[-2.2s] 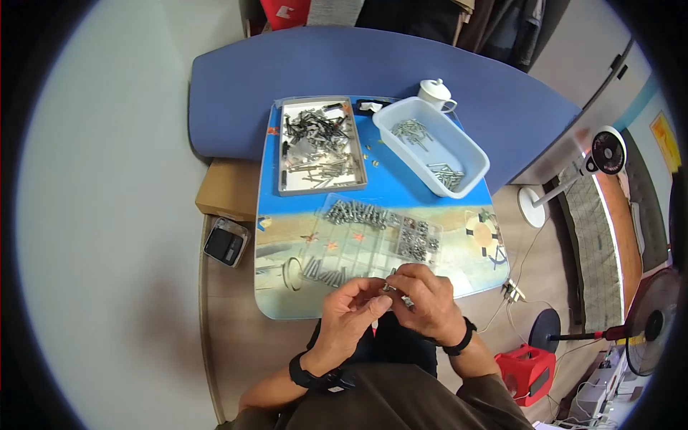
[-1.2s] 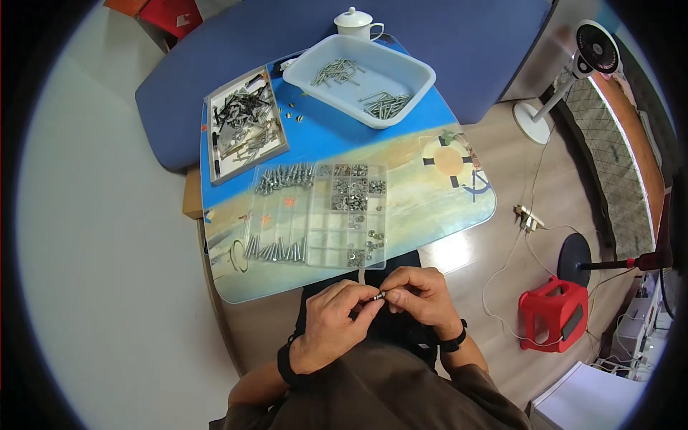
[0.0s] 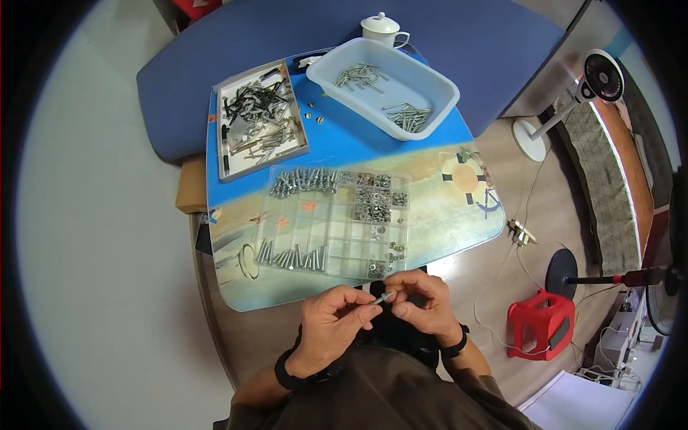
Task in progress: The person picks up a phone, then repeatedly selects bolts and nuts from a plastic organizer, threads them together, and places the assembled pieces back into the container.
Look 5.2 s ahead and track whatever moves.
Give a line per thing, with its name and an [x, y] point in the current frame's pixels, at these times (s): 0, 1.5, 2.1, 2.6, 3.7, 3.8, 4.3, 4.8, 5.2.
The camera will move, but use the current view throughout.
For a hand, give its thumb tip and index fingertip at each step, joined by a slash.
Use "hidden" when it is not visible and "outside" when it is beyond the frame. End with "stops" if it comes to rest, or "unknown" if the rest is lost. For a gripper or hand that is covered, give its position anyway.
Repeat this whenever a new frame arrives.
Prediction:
silver bolt: [380, 300] [382, 290] [382, 287] [373, 280] [376, 272] [375, 269] [340, 238] [339, 246] [349, 251]
left hand: [374, 306]/[370, 300] [377, 297]/[372, 293] [378, 291]/[375, 290] [373, 280]/[369, 275] [365, 258]/[363, 284] [367, 259]/[361, 283] [331, 233]/[338, 243] [330, 244]/[336, 239] [343, 254]/[341, 251]
right hand: [388, 309]/[386, 281] [392, 294]/[390, 272] [389, 286]/[385, 283] [384, 280]/[380, 275] [382, 275]/[381, 266] [385, 271]/[384, 261] [394, 189]/[391, 178] [383, 182]/[379, 167] [359, 255]/[357, 238]

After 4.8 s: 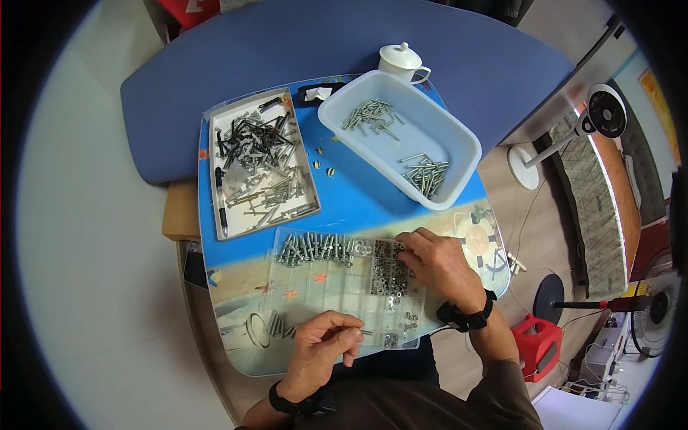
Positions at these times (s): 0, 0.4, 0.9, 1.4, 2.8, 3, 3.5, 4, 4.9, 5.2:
silver bolt: [363, 332] [373, 337] [346, 341] [318, 345] hidden hidden hidden hidden hidden hidden
silver bolt with nut: hidden hidden hidden hidden hidden hidden hidden hidden [339, 260] [344, 305]
left hand: [355, 331]/[359, 324] [368, 342]/[365, 336] [376, 357]/[369, 370] [318, 346]/[312, 349] [265, 336]/[261, 336] [263, 333]/[259, 335] [263, 331]/[259, 336] [265, 330]/[262, 335] [259, 329]/[251, 327] [275, 357]/[262, 350]
right hand: [404, 257]/[402, 242] [389, 348]/[387, 332] [378, 371]/[378, 362] [395, 345]/[394, 335] [368, 254]/[372, 247] [371, 255]/[372, 245] [370, 255]/[369, 246] [362, 257]/[359, 247] [347, 261]/[349, 257] [356, 318]/[355, 315]

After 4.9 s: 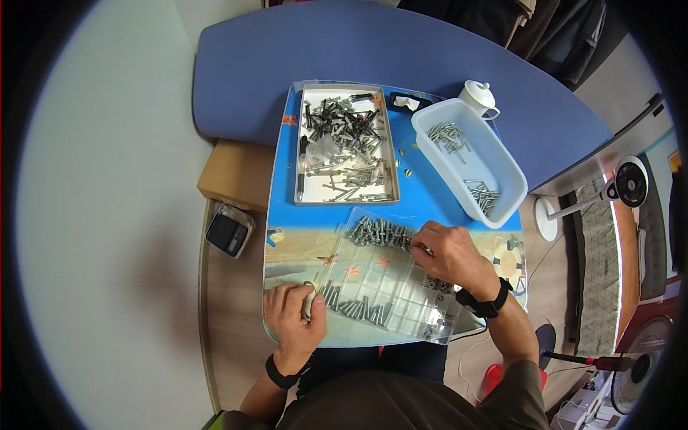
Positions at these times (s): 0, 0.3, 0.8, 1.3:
silver bolt with nut: [412, 247] [423, 281] [425, 358] [434, 370]
left hand: [318, 296]/[311, 293] [336, 325]/[327, 315] [413, 361]/[417, 353] [430, 375]/[429, 366]
right hand: [418, 249]/[421, 247] [427, 296]/[433, 291] [426, 367]/[434, 367] [443, 372]/[442, 365]

